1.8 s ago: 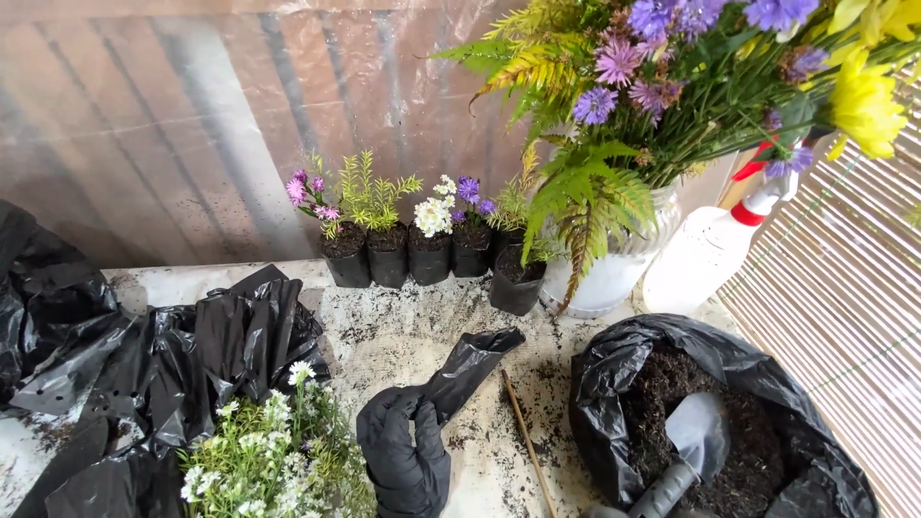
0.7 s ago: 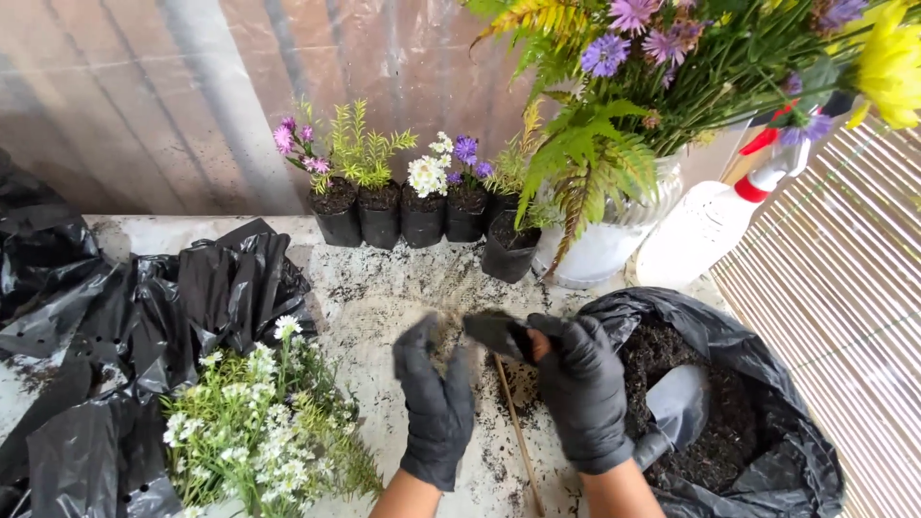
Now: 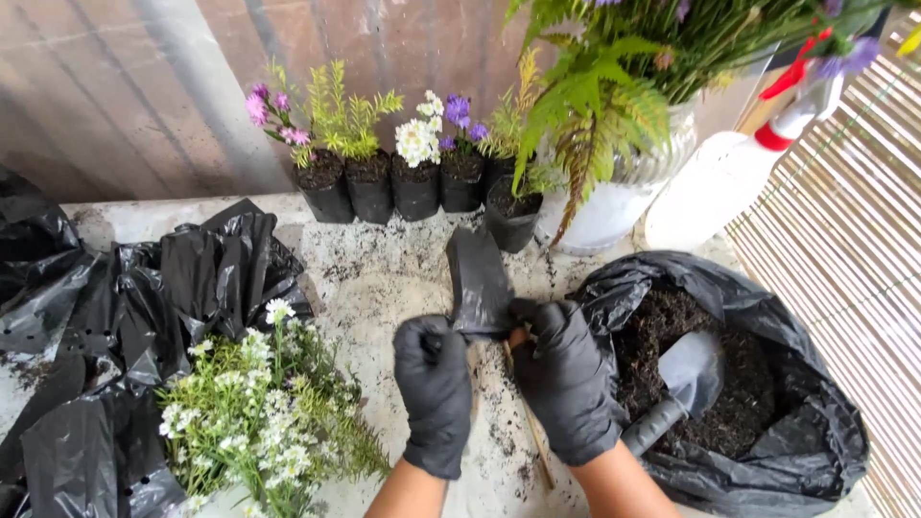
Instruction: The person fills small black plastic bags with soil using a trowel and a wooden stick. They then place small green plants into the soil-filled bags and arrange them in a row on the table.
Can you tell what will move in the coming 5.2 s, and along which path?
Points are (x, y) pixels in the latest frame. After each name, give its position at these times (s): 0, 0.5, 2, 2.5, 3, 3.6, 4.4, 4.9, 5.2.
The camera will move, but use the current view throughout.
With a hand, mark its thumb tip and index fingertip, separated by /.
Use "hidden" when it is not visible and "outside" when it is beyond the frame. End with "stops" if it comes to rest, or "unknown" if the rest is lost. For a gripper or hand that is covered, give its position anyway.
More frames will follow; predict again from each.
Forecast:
small black plastic planting bag: (479, 285) (474, 305) (483, 296) (486, 311) (492, 332) (495, 307) (488, 305) (486, 309) (492, 301)
left hand: (455, 334)/(449, 333) (461, 328)/(454, 317) (468, 318)/(479, 300) (502, 330)/(491, 315) (491, 346)/(490, 329) (486, 328)/(467, 317) (482, 340)/(469, 322) (474, 344)/(475, 318) (477, 343)/(470, 325)
right hand: (521, 323)/(524, 310) (528, 320)/(521, 308) (515, 313)/(527, 299) (535, 327)/(533, 316) (526, 321)/(522, 327) (493, 348)/(504, 330) (514, 324)/(521, 323) (523, 345)/(518, 296) (520, 334)/(515, 299)

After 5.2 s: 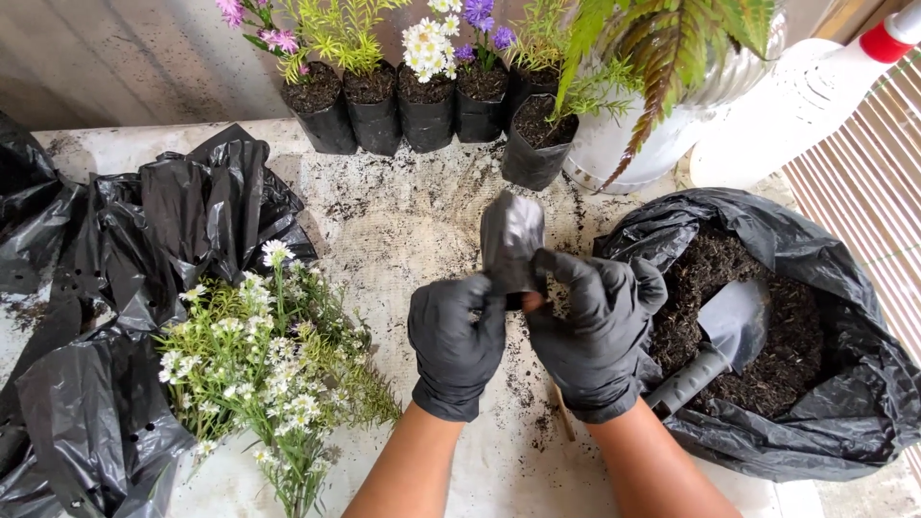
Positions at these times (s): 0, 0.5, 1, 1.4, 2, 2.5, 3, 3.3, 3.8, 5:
small black plastic planting bag: (512, 248) (503, 242) (505, 242) (503, 255) (489, 256) (504, 248) (502, 237) (520, 245) (504, 247) (514, 257)
left hand: (494, 293)/(487, 274) (471, 266)/(452, 277) (467, 278)/(456, 268) (486, 297)/(478, 283) (475, 285)/(470, 288) (487, 286)/(482, 289) (465, 273)/(458, 283) (504, 286)/(486, 306) (480, 279)/(469, 296) (493, 288)/(473, 285)
right hand: (543, 285)/(541, 246) (541, 275)/(558, 265) (538, 280)/(550, 278) (536, 276)/(553, 291) (527, 287)/(540, 271) (547, 282)/(554, 294) (548, 267)/(558, 259) (562, 262)/(575, 259) (536, 280)/(559, 268) (543, 273)/(547, 269)

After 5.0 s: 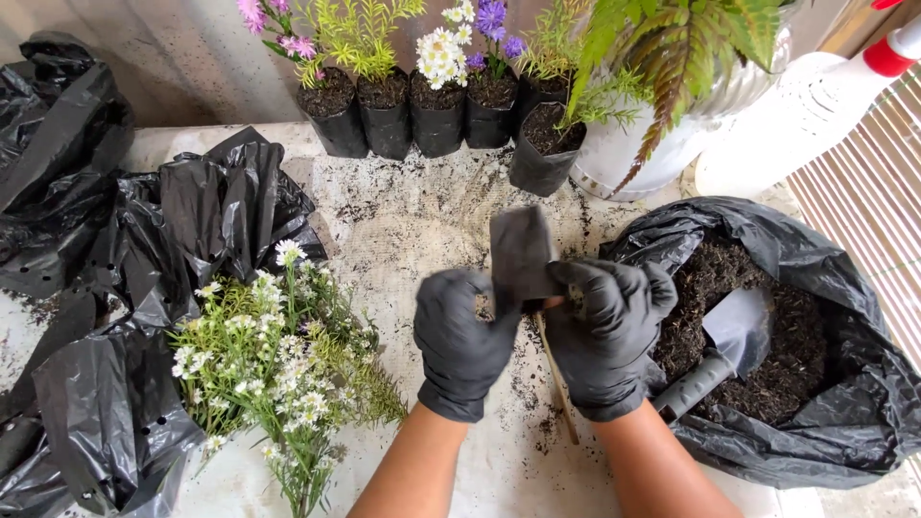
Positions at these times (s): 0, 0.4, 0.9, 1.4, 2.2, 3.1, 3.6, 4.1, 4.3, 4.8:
small black plastic planting bag: (524, 259) (520, 254) (532, 263) (526, 294) (542, 296) (675, 338) (657, 345) (670, 284) (605, 283) (604, 292)
black garden trowel: (727, 347) (727, 347) (727, 347) (727, 347) (876, 380) outside outside (785, 410) (781, 403) outside
left hand: (502, 290)/(482, 286) (499, 293)/(489, 291) (541, 292)/(485, 252) (546, 315)/(500, 244) (522, 277)/(533, 271) (718, 379)/(697, 342) (696, 380)/(692, 336) (720, 308)/(692, 266) (648, 307)/(632, 277) (560, 272)/(588, 271)
right hand: (552, 275)/(557, 272) (553, 276)/(557, 271) (578, 266)/(579, 253) (618, 322)/(637, 276) (882, 398)/(893, 434) outside outside (808, 412)/(821, 394) (815, 418)/(832, 403) outside

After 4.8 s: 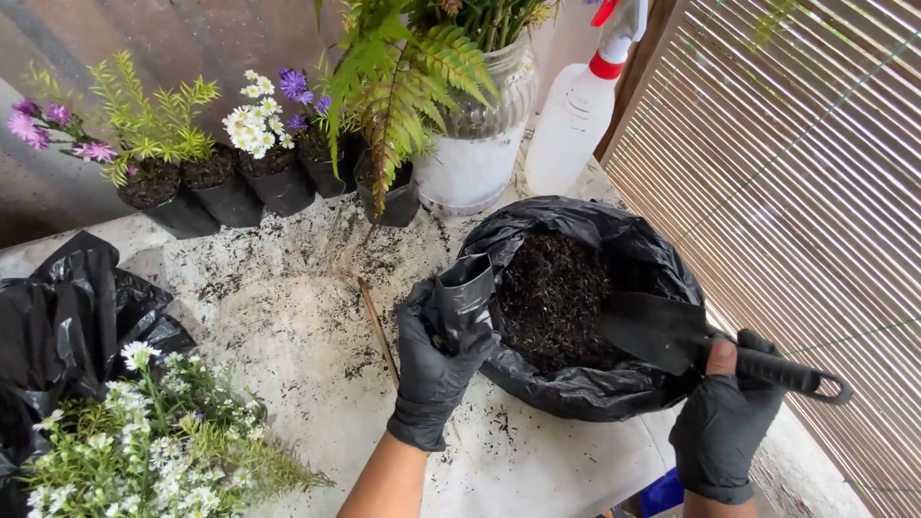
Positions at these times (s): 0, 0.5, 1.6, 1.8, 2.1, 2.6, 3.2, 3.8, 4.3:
small black plastic planting bag: (463, 298) (465, 294) (491, 289) (476, 278) (481, 276) (486, 282) (489, 283) (490, 285) (498, 304)
black garden trowel: (698, 342) (677, 330) (604, 253) (536, 247) (680, 259) (687, 327) (678, 323) (610, 258) (672, 306)
left hand: (420, 292)/(446, 283) (464, 330)/(450, 308) (472, 321)/(466, 310) (462, 315)/(464, 311) (460, 315)/(452, 307) (463, 318)/(457, 312) (467, 319)/(460, 314) (468, 322)/(467, 322) (453, 324)/(457, 311)
right hand: (728, 345)/(746, 341) (713, 333)/(717, 325) (625, 229)/(630, 213) (542, 237)/(561, 207) (706, 257)/(744, 246) (710, 327)/(726, 330) (718, 321)/(715, 322) (654, 246)/(670, 223) (691, 308)/(713, 307)

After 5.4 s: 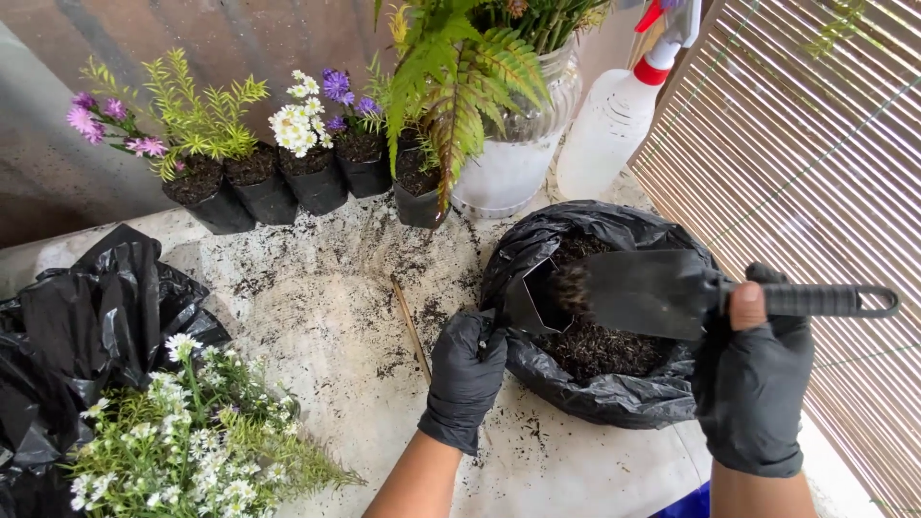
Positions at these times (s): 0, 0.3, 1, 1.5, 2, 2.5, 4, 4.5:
black garden trowel: (698, 296) (734, 303) (705, 337) (718, 306) (750, 294) (695, 332) (685, 326) (703, 322)
right hand: (747, 289)/(752, 272) (778, 308)/(807, 294) (742, 331)/(747, 322) (761, 295)/(761, 289) (786, 297)/(826, 288) (726, 329)/(730, 322) (721, 318)/(717, 307) (744, 321)/(740, 319)

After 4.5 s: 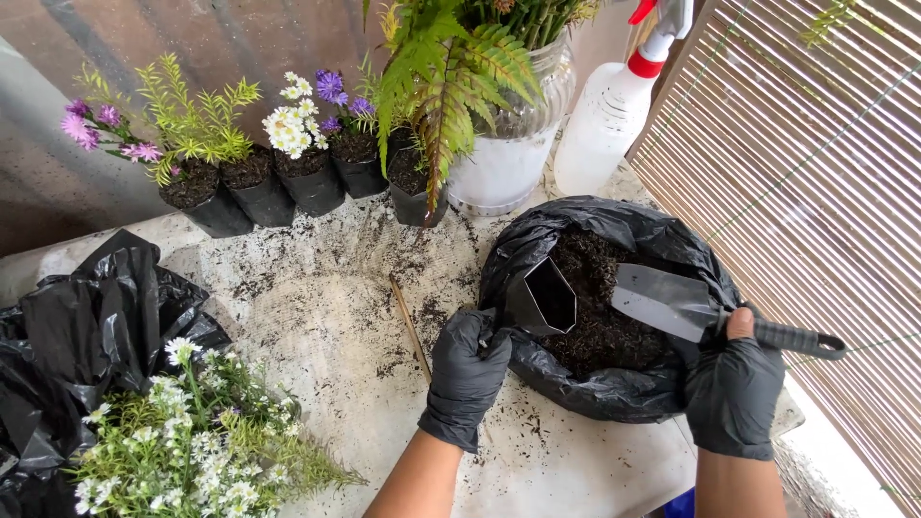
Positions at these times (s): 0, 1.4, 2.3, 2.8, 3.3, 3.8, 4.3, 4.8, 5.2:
black garden trowel: (705, 315) (694, 322) (729, 308) (690, 333) (715, 311) (741, 286) (691, 323) (709, 314) (684, 300)
right hand: (746, 314)/(742, 312) (734, 321)/(733, 318) (772, 311)/(800, 298) (724, 322)/(717, 315) (760, 304)/(758, 304) (777, 294)/(814, 283) (720, 318)/(724, 310) (750, 312)/(753, 310) (735, 294)/(742, 278)

